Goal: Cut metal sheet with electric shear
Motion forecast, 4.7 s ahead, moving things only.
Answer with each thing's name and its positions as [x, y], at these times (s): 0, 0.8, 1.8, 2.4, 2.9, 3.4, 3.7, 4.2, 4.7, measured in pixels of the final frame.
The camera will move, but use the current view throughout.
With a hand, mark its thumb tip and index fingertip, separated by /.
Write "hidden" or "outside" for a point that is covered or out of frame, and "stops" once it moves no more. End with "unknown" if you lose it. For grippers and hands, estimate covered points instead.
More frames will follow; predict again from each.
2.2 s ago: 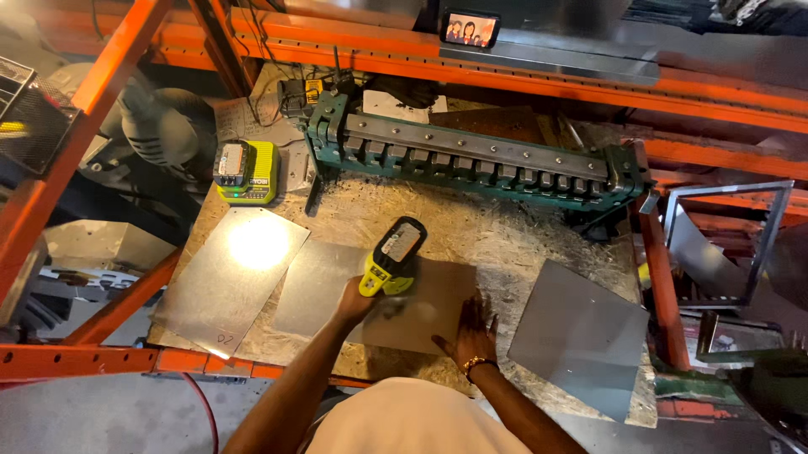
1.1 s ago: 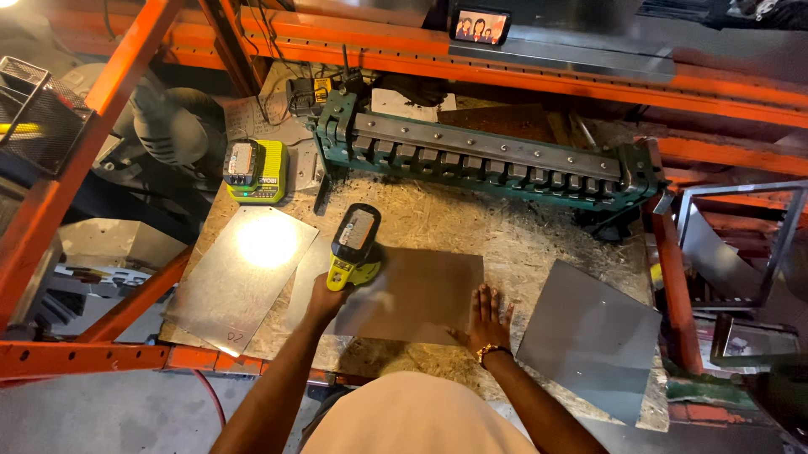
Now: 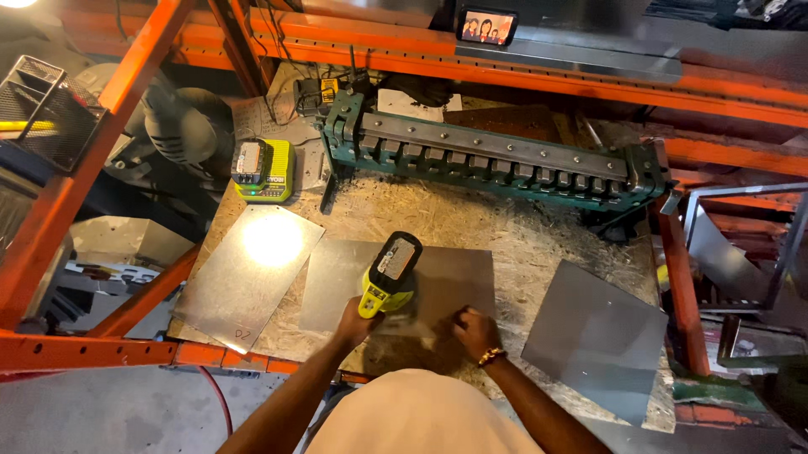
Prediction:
yellow-green cordless sander: [390, 277] [462, 273] [489, 288] [481, 314] [474, 305] [473, 292] [468, 282] [489, 266] [471, 260]
long rectangular metal sheet: [398, 290] [399, 288] [394, 283] [393, 279] [392, 279] [389, 280] stops
left hand: [385, 316]/[384, 314] [407, 302]/[392, 279] [383, 299]/[354, 263] [380, 296]/[352, 260] stops
right hand: [454, 325]/[460, 326] [452, 279]/[447, 296] [484, 301]/[486, 324] [476, 329]/[478, 350] [468, 323]/[471, 344] [465, 307]/[467, 326] [461, 293]/[464, 315] [481, 276]/[483, 295] [464, 269]/[469, 290]

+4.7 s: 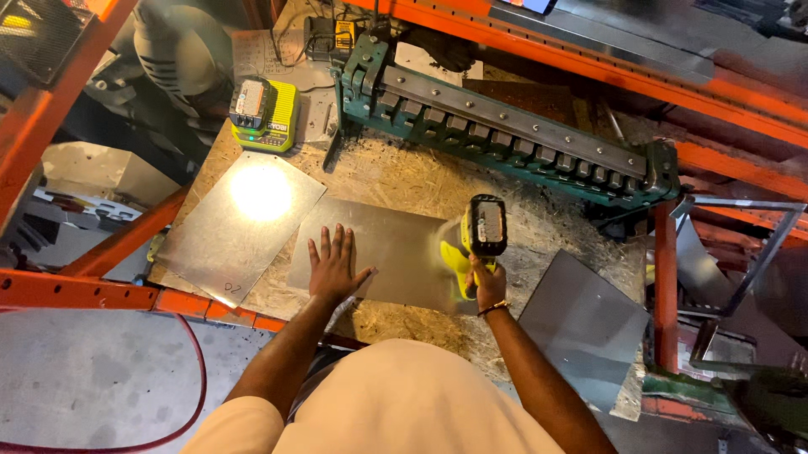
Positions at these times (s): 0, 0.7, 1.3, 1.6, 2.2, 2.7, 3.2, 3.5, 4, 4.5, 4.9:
yellow-green cordless sander: [476, 243] [455, 283] [472, 285] [481, 263] [466, 242] [445, 241] [433, 264] [435, 279] [444, 276] [440, 250] [438, 246]
left hand: [375, 269]/[350, 229] [373, 269]/[348, 229] [372, 269]/[347, 228] [372, 269]/[347, 229] [372, 269]/[347, 229] [371, 270]/[346, 231] [368, 265]/[346, 231] [368, 265]/[346, 231] [367, 264]/[346, 230] [368, 267]/[348, 234] [349, 273]/[342, 232]
right hand: [468, 252]/[470, 273] [454, 301]/[457, 315] [465, 300]/[465, 322] [473, 275]/[473, 299] [460, 255]/[461, 275] [439, 256]/[442, 274] [434, 284]/[436, 294] [433, 299]/[437, 317] [443, 296]/[448, 305] [434, 261]/[439, 284] [433, 259]/[438, 279]

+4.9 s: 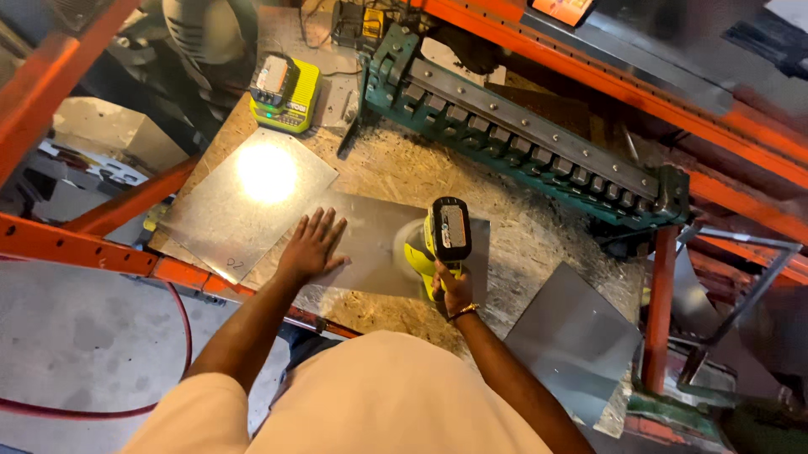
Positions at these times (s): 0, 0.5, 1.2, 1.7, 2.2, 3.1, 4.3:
yellow-green cordless sander: [442, 245] [409, 249] [443, 254] [487, 249] [485, 267] [409, 271] [441, 230]
right hand: [436, 257]/[438, 277] [411, 271]/[413, 286] [438, 270]/[439, 288] [479, 259]/[478, 278] [476, 281]/[475, 303] [409, 296]/[413, 311] [436, 244]/[438, 264]

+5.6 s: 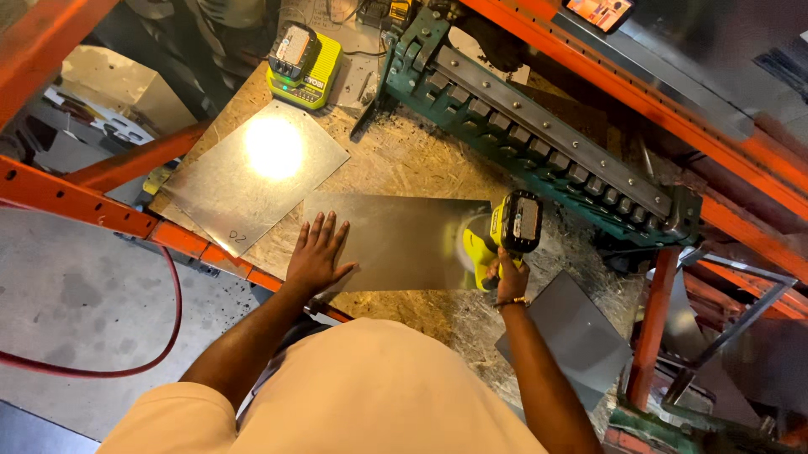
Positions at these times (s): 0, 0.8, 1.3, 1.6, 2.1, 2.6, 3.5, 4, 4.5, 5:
yellow-green cordless sander: [505, 236] [489, 256] [483, 217] [464, 230] [457, 276] [418, 254] [424, 220] [418, 252] [402, 262] [396, 246]
left hand: [357, 265]/[348, 223] [356, 267]/[347, 224] [356, 269]/[345, 225] [356, 268]/[345, 225] [355, 267]/[345, 224] [350, 262]/[344, 227] [350, 262]/[343, 227] [350, 261]/[343, 227] [350, 271]/[342, 231] [351, 292]/[317, 245]
right hand: [500, 245]/[495, 268] [481, 267]/[478, 291] [474, 228]/[473, 249] [460, 245]/[459, 262] [454, 298]/[456, 313] [420, 280]/[417, 290] [419, 237]/[422, 255] [422, 280]/[423, 288] [403, 292]/[409, 300] [401, 281]/[402, 284]

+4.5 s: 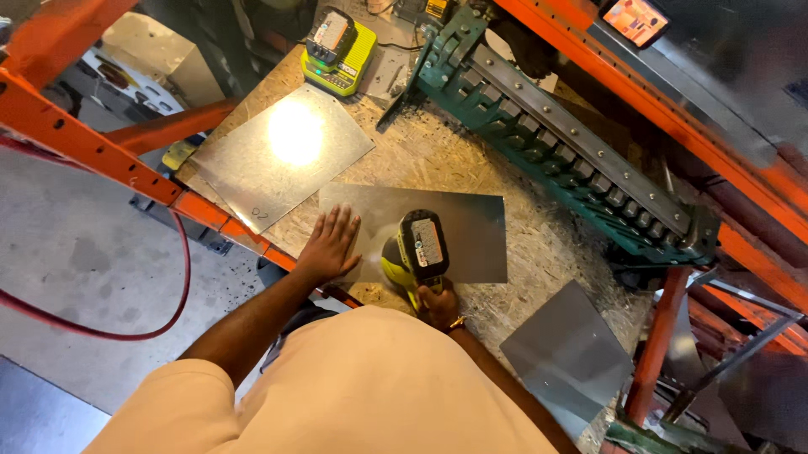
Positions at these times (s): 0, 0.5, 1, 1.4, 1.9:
yellow-green cordless sander: [415, 255] [410, 239] [411, 201] [388, 200] [384, 224]
left hand: [364, 258]/[360, 218] [363, 279]/[334, 229] [361, 277]/[335, 231] [361, 278]/[335, 231] [367, 284]/[335, 236]
right hand: [413, 285]/[418, 293] [412, 273]/[413, 276] [407, 220]/[405, 236] [389, 227]/[394, 243] [389, 254]/[393, 266]

